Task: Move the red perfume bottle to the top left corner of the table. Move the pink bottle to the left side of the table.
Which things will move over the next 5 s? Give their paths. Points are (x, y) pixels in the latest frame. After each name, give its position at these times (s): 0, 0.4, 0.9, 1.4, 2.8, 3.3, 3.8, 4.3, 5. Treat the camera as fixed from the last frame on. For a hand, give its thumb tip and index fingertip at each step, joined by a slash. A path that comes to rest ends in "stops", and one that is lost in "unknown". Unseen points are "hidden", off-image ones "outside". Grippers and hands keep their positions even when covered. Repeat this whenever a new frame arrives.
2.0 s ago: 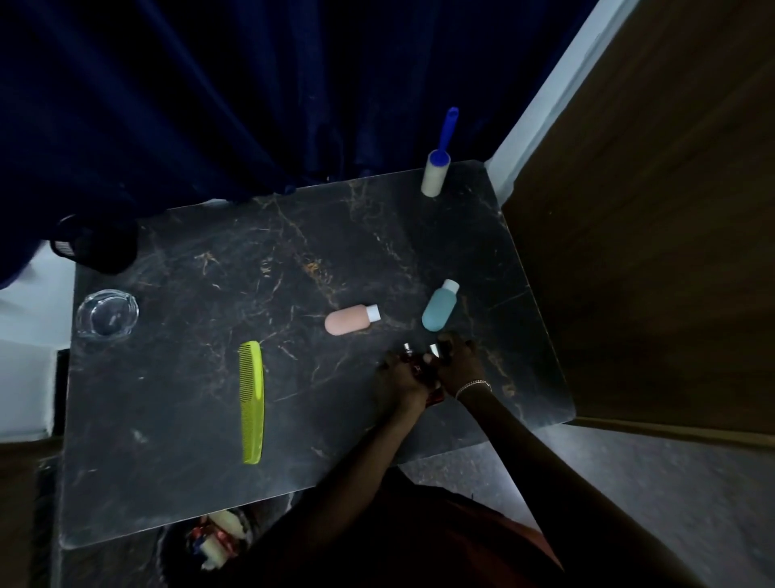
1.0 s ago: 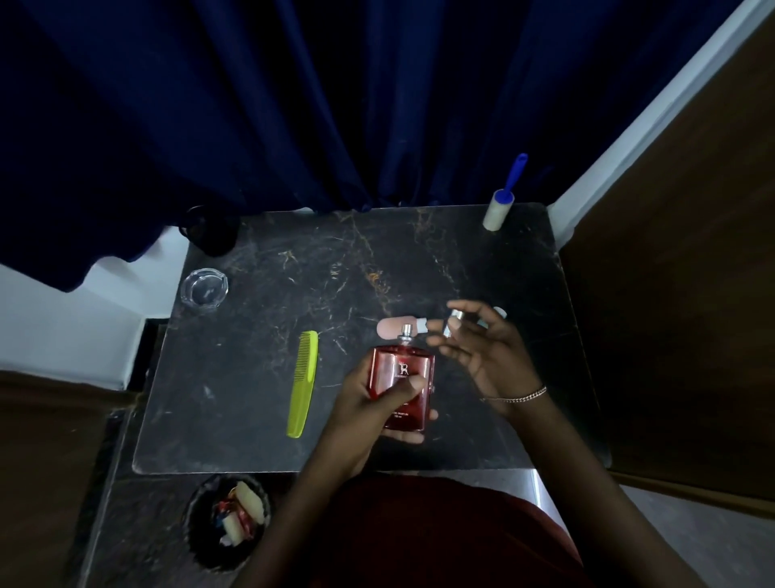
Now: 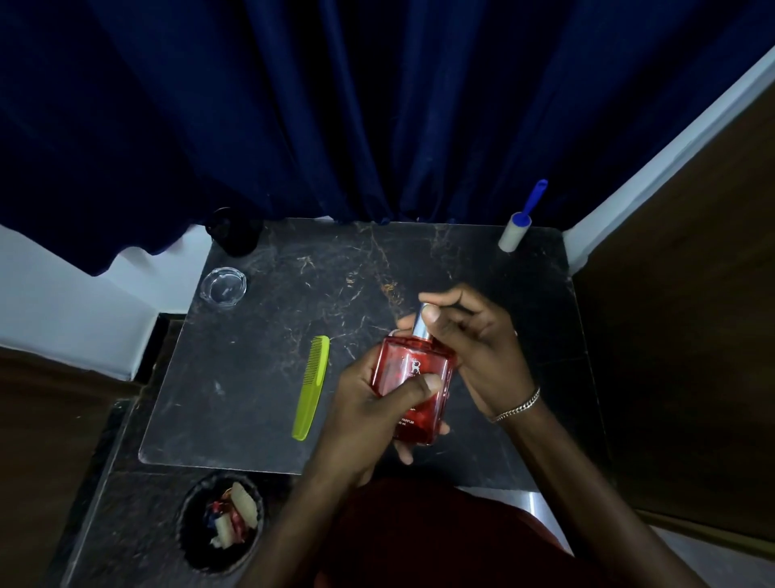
red perfume bottle: (412, 387) (402, 377) (341, 357) (286, 307) (282, 235) stops
silver perfume cap: (424, 321) (408, 312) (328, 296) (267, 258) (270, 216) stops
left hand: (439, 371)/(425, 339) (396, 330)/(414, 337) (302, 325)/(345, 338) (258, 285)/(279, 290) (263, 239)/(271, 233) (270, 246)/(267, 237) (289, 302)/(284, 279) (374, 347)/(369, 321) (398, 339)/(391, 332)
right hand: (428, 307)/(423, 299) (420, 329)/(412, 309) (348, 344)/(345, 331) (290, 296)/(288, 286) (284, 238)/(288, 227) (290, 245)/(300, 221) (311, 292)/(326, 264) (403, 355)/(416, 329) (418, 341)/(423, 328)

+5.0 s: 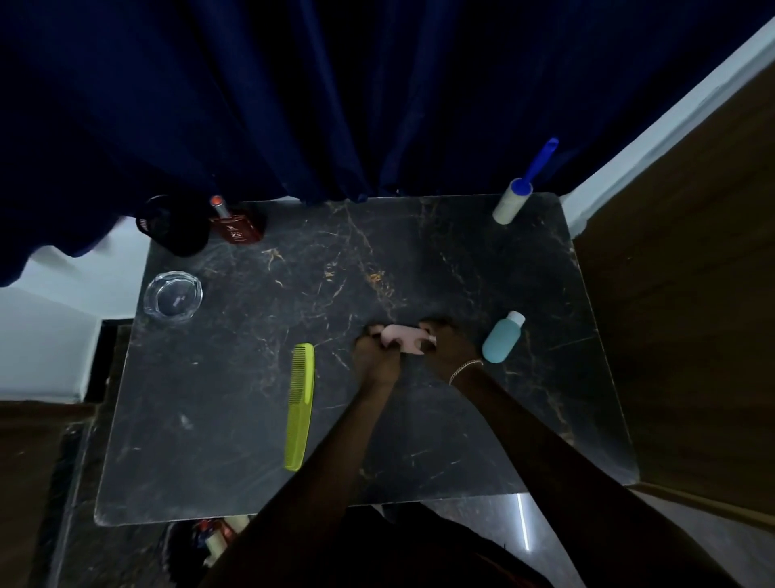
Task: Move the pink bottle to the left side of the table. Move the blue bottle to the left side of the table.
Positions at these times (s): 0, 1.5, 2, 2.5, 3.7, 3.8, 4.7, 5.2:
pink bottle: (407, 339) (233, 270) stops
left hand: (396, 341)/(386, 332) (233, 300)/(223, 278) (236, 303)/(227, 274) (236, 308)/(224, 279) (263, 372)/(250, 323) (285, 370)/(275, 321) (498, 347)/(483, 324) (510, 341)/(497, 342)
right hand: (419, 340)/(422, 323) (245, 285)/(249, 268) (245, 281)/(245, 263) (244, 283)/(246, 268) (304, 362)/(320, 321) (324, 362)/(339, 321) (519, 342)/(524, 341) (507, 344)/(513, 340)

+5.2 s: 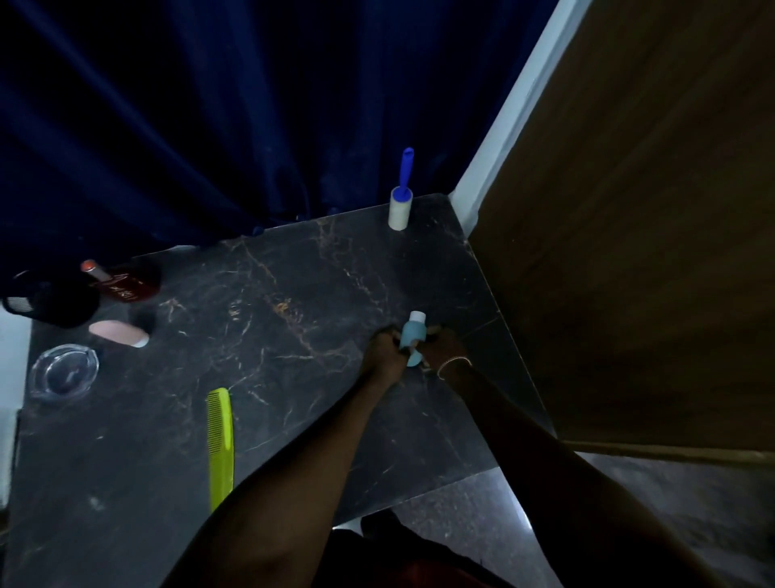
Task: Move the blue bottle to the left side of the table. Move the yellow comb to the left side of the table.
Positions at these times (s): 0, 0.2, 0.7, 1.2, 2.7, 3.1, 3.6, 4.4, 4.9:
light blue bottle: (413, 337) (402, 339) (337, 380) (215, 392) (121, 376) stops
yellow comb: (220, 452) (220, 452) (220, 452) (220, 452) (220, 452) (220, 452) (220, 452) (220, 455) (228, 467)
left hand: (416, 340)/(406, 343) (401, 351)/(396, 348) (312, 386)/(319, 359) (183, 408)/(197, 396) (114, 417)/(104, 378) (109, 418)/(103, 380) (111, 424)/(88, 389) (195, 458)/(201, 458) (210, 471)/(218, 470)
right hand: (414, 344)/(422, 338) (404, 347)/(411, 339) (340, 374)/(338, 368) (230, 395)/(226, 393) (129, 383)/(127, 362) (124, 386)/(128, 364) (125, 397)/(134, 359) (225, 451)/(233, 438) (225, 467)/(221, 462)

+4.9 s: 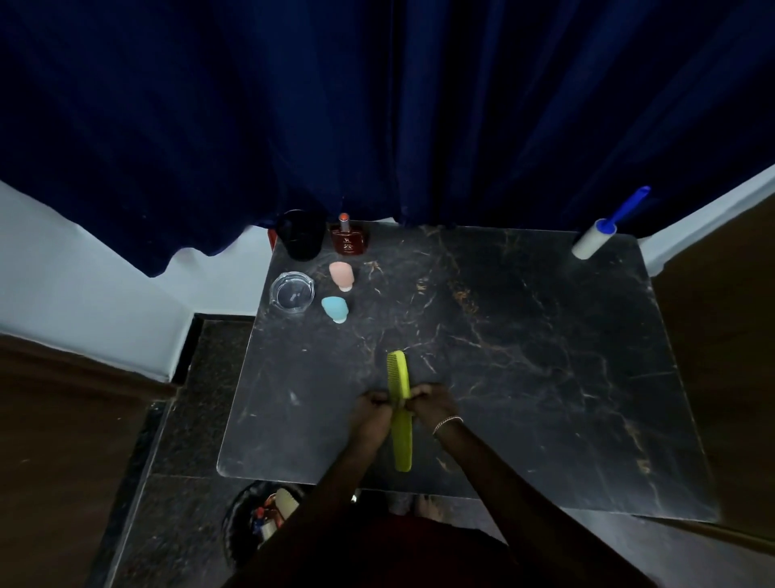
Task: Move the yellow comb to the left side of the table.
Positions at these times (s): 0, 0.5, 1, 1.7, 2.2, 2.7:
yellow comb: (400, 410) (439, 372) (449, 358) (402, 322) (393, 293) (389, 280)
left hand: (392, 407)/(396, 409) (437, 377)/(437, 366) (447, 388)/(454, 390) (398, 332)/(400, 327) unknown
right hand: (406, 408)/(406, 403) (464, 376)/(455, 369) (446, 363)/(437, 373) (404, 332)/(404, 316) (397, 303)/(399, 290) (393, 286)/(390, 278)

